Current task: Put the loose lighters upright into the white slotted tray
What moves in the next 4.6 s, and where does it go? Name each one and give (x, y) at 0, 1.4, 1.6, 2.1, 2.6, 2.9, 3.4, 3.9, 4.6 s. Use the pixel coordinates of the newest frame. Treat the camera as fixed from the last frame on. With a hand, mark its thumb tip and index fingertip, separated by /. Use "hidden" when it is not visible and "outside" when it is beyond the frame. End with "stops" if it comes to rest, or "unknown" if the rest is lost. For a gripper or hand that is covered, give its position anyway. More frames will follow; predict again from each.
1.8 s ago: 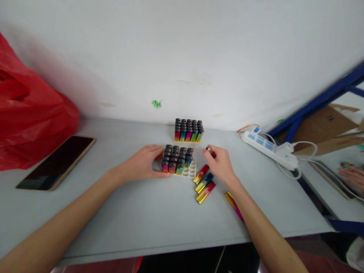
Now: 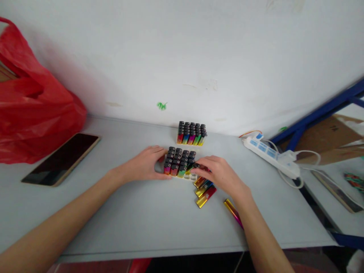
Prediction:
silver and gold lighter: (192, 169) (190, 162) (190, 162) (190, 162) (190, 162) (190, 162) (190, 162) hidden hidden
magenta and gold lighter: (233, 213) (232, 173) (231, 151) (214, 160) (216, 158) (213, 154) (197, 163) (190, 163) (183, 171)
white slotted tray of lighters: (181, 166) (181, 165) (181, 165) (181, 160) (181, 158) (181, 158) (181, 158) (181, 159) (176, 164)
left hand: (171, 178)/(169, 160) (173, 177)/(167, 160) (173, 178)/(167, 161) (175, 170)/(166, 161) (176, 168)/(164, 161) (176, 169)/(165, 160) (174, 169)/(166, 160) (173, 169)/(166, 160) (169, 174)/(163, 161)
right hand: (188, 171)/(197, 174) (234, 174)/(236, 169) (233, 139)/(228, 143) (203, 155)/(212, 168) (207, 154)/(214, 166) (204, 153)/(208, 163) (193, 164)/(196, 170) (186, 168)/(194, 172) (208, 165)/(217, 167)

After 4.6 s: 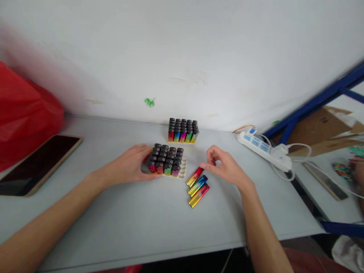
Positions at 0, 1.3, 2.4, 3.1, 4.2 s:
red and gold lighter: (195, 177) (192, 175) (201, 157) (197, 155) (185, 160)
right hand: (200, 164)/(211, 165) (196, 176)/(195, 171) (199, 148)/(202, 164) (197, 146)/(188, 157) (195, 163)/(190, 159)

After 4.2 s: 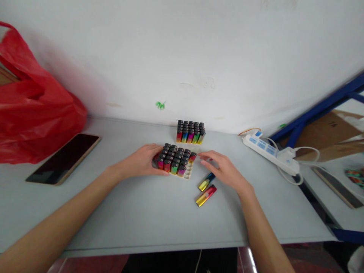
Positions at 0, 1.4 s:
blue and gold lighter: (206, 181) (219, 154)
right hand: (202, 163)/(197, 159) (209, 147)/(212, 161)

